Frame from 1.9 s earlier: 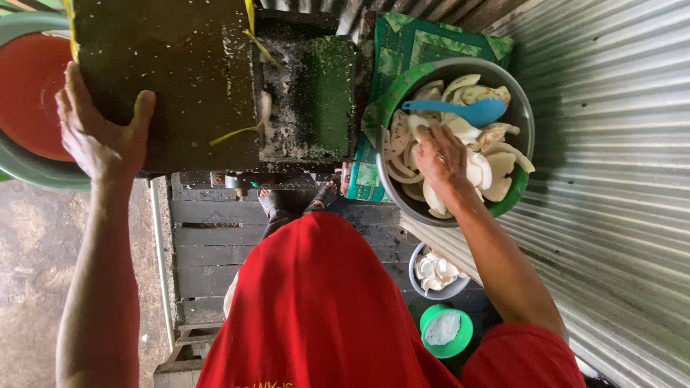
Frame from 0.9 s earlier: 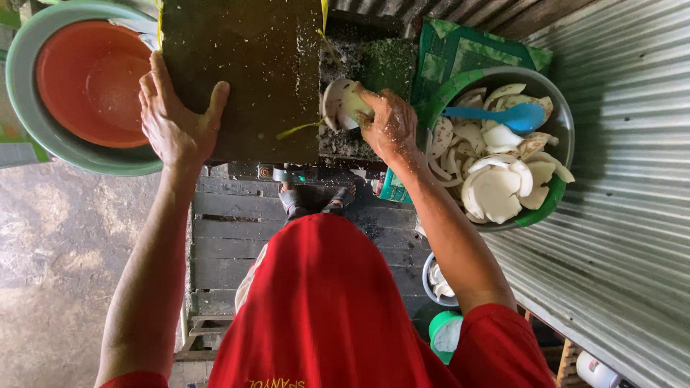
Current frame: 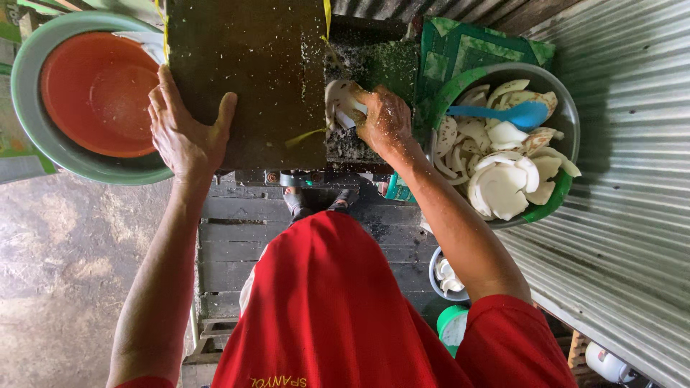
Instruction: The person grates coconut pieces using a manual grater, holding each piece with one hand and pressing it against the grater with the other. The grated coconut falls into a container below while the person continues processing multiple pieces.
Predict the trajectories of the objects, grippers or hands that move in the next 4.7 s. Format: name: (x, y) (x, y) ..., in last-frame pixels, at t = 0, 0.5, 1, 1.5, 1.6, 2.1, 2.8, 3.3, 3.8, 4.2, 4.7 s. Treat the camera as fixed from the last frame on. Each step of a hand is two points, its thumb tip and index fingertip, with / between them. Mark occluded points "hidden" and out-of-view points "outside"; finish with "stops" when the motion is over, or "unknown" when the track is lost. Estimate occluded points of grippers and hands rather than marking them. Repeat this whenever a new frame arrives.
curved white coconut piece with brown specks: (343, 103) (340, 103) (338, 101) (337, 102) (337, 101) (338, 101) (336, 104) (334, 102) (343, 95) (337, 88) (337, 89)
right hand: (353, 113)/(351, 88) (355, 113)/(349, 93) (348, 111)/(342, 91) (338, 113)/(337, 93) (344, 109)/(338, 86) (348, 104)/(346, 94) (346, 104)/(342, 102) (344, 106)/(342, 102) (360, 98)/(349, 76) (342, 79)/(339, 52) (349, 97)/(344, 91)

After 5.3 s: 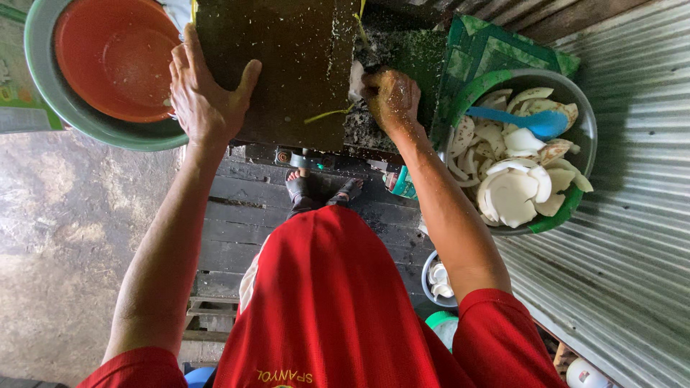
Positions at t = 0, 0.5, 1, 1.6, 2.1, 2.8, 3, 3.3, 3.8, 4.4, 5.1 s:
curved white coconut piece with brown specks: (357, 81) (351, 85) (337, 87) hidden hidden hidden hidden hidden hidden hidden hidden
large cupped white coconut piece: (536, 174) (536, 174) (536, 174) (536, 174) (537, 173) (539, 173) (550, 165) (581, 138) (471, 106) (407, 125) (389, 86)
oblong curved white coconut piece: hidden hidden hidden hidden hidden hidden hidden hidden hidden (335, 117) (237, 78)
left hand: (254, 70)/(183, 28) (253, 67)/(182, 26) (233, 74)/(167, 25) (224, 81)/(160, 32) (224, 82)/(161, 33) (234, 78)/(170, 29) (233, 79)/(171, 29) (234, 75)/(171, 28) (329, 103)/(286, 37) (346, 132)/(357, 122) (238, 66)/(240, 61)
right hand: (368, 92)/(366, 82) (367, 93)/(356, 83) (351, 84)/(355, 84) (475, 159)/(479, 147) (494, 195)/(525, 176) (545, 177)/(555, 170) (571, 171)/(580, 163) (594, 152)/(618, 141) (466, 126)/(487, 87) (396, 144)/(390, 121) (433, 90)/(391, 71)

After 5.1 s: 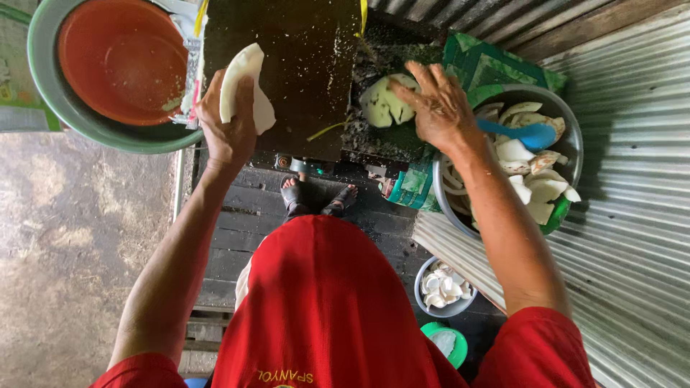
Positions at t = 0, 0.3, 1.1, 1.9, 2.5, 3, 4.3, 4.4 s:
large cupped white coconut piece: (388, 100) (379, 106) (372, 102) (365, 99) (365, 99) (363, 105) (365, 90) (359, 89)
oblong curved white coconut piece: (245, 88) (244, 83) (243, 85) (240, 88) (238, 84) (239, 84) (211, 72) (212, 70)
left hand: (247, 77)/(248, 73) (245, 74)/(245, 71) (245, 77)/(245, 75) (243, 81)/(241, 77) (243, 77)/(241, 75) (242, 79)/(242, 80) (221, 73)/(186, 71) (218, 70)/(174, 60)
right hand: (428, 105)/(390, 86) (388, 120)/(382, 91) (378, 116)/(382, 88) (367, 112)/(373, 86) (359, 112)/(376, 89) (367, 117)/(370, 92) (379, 88)/(368, 66) (376, 85)/(366, 72)

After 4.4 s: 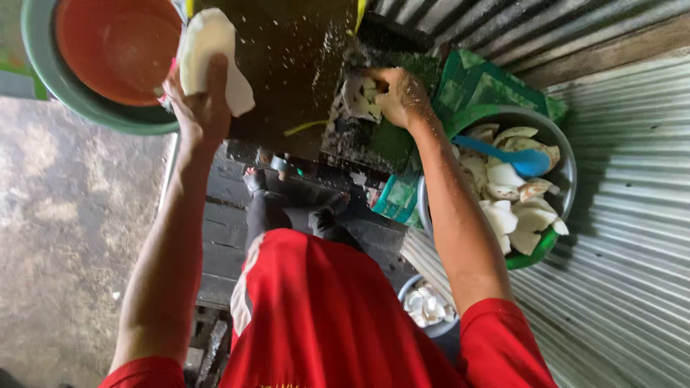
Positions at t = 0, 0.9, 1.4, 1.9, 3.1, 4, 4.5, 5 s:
oblong curved white coconut piece: (213, 60) (233, 78) (232, 76) (234, 75) (234, 71) (233, 66) (298, 90) (401, 112)
left hand: (220, 61)/(177, 46) (237, 70)/(238, 65) (237, 69)/(237, 65) (239, 68)/(240, 66) (238, 66)/(241, 62) (238, 64)/(238, 60) (292, 84)/(293, 55) (284, 79)/(255, 6)
right hand: (378, 95)/(370, 81) (370, 116)/(368, 107) (368, 115)/(362, 108) (366, 109)/(360, 100) (370, 103)/(365, 100) (367, 89)/(361, 91) (381, 74)/(369, 62) (410, 118)/(413, 83)

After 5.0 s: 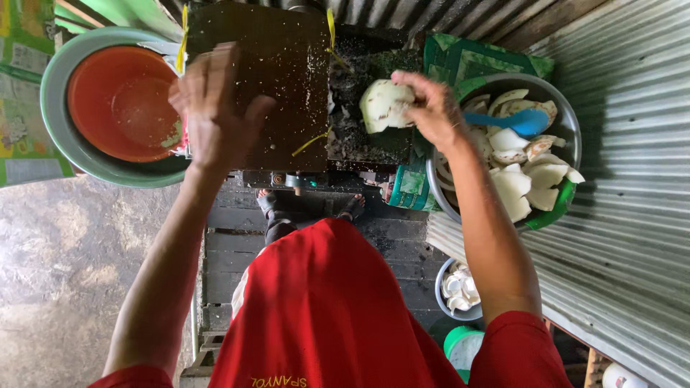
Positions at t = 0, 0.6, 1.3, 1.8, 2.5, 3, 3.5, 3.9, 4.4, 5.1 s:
oblong curved white coconut piece: (387, 106) (352, 106) (349, 109) (345, 112) (347, 112) (352, 107) (344, 108) (342, 110) (341, 111) (347, 110)
left hand: (272, 103)/(232, 45) (252, 110)/(184, 72) stops
right hand: (397, 109)/(391, 76) (368, 106)/(367, 87) (354, 104)/(357, 95) (363, 110)/(358, 101) (358, 116)/(351, 101) (371, 117)/(366, 89) (352, 116)/(351, 97) (340, 115)/(342, 99) (344, 116)/(341, 98) (353, 101)/(350, 96)

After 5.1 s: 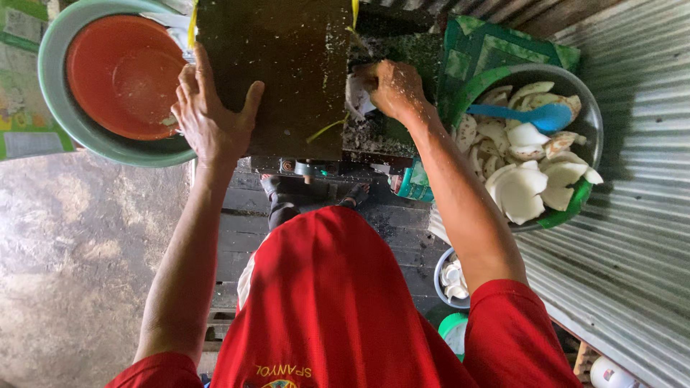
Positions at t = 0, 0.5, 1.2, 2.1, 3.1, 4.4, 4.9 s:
broad jagged white coconut piece: (522, 193) (522, 193) (522, 193) (522, 193) (522, 193) (501, 157) (354, 140)
left hand: (261, 88)/(191, 44) (260, 87)/(190, 43) (262, 88)/(192, 43) (262, 88)/(193, 44) (250, 98)/(185, 52) (269, 95)/(264, 80) (334, 110)/(353, 99)
right hand: (367, 84)/(363, 79) (375, 104)/(374, 86) (375, 102)/(365, 89) (362, 94)/(357, 85) (466, 122)/(468, 112) (525, 161)/(537, 143) (378, 176)/(372, 168)

